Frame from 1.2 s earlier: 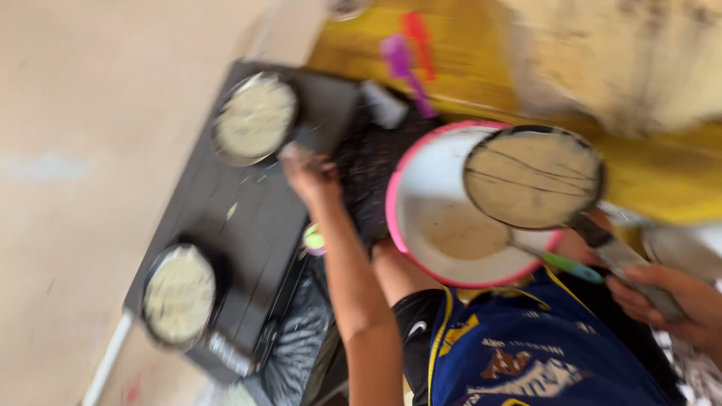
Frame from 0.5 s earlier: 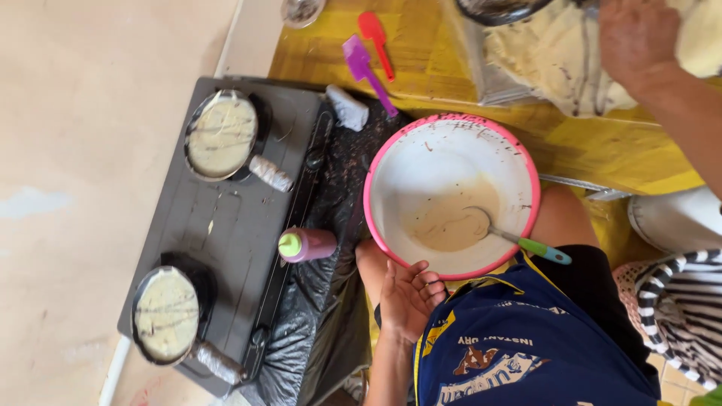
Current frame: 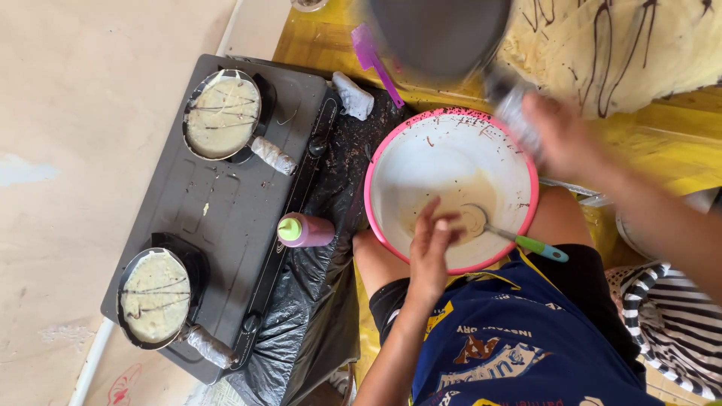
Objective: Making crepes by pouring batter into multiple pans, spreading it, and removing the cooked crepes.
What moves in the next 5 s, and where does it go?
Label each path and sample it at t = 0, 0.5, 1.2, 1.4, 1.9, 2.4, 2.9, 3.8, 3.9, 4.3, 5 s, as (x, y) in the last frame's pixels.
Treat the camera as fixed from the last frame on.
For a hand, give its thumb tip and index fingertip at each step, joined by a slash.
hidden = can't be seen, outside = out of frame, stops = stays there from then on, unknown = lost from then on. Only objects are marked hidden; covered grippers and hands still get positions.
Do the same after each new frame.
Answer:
black frying pan with wrapped handle: (438, 28) (171, 308) (458, 194) (496, 203) (478, 192) (166, 244) (360, 194) (432, 184) (434, 185) (423, 178) (408, 160)
purple squeeze bottle with green cap: (307, 230) (323, 231) (556, 205) (571, 184) (616, 219) (336, 205) (308, 228) stops
metal ladle with green handle: (513, 237) (513, 237) (513, 237) (513, 237) (513, 237) (522, 238) (528, 238) (552, 200) (548, 198) (516, 182) (516, 174)
left hand: (442, 226)/(437, 203) (319, 339)/(312, 331) (451, 281)/(449, 296) (480, 283)/(476, 301) (467, 277)/(466, 292) (327, 332)/(325, 323) (396, 320)/(396, 312) (411, 254)/(401, 266) (415, 249)/(415, 264) (407, 237)/(414, 257) (444, 259)/(450, 263)
right hand: (521, 106)/(513, 123) (343, 250)/(338, 208) (515, 227)/(536, 189) (543, 214)/(564, 180) (583, 228)/(592, 177) (349, 231)/(337, 195) (473, 230)/(476, 226) (613, 212)/(618, 195) (615, 213)/(616, 191) (585, 205)/(579, 180) (612, 210)/(598, 180)

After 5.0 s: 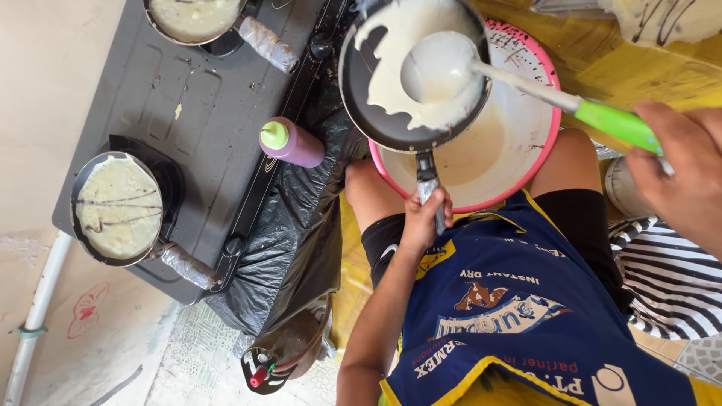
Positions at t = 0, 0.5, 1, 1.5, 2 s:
black frying pan with wrapped handle: (414, 72) (490, 106) (499, 109) (514, 80) (511, 57)
metal ladle with green handle: (547, 95) (560, 96) (597, 76) (596, 47) (594, 62)
left hand: (440, 192)/(445, 197) (446, 159)/(446, 186) (453, 207)/(450, 218) (488, 213)/(485, 216) (474, 200)/(471, 201)
right hand: (647, 144)/(646, 106) (633, 136)/(639, 103) (665, 130)/(680, 95) (688, 100)/(688, 53) (698, 114)/(703, 75)

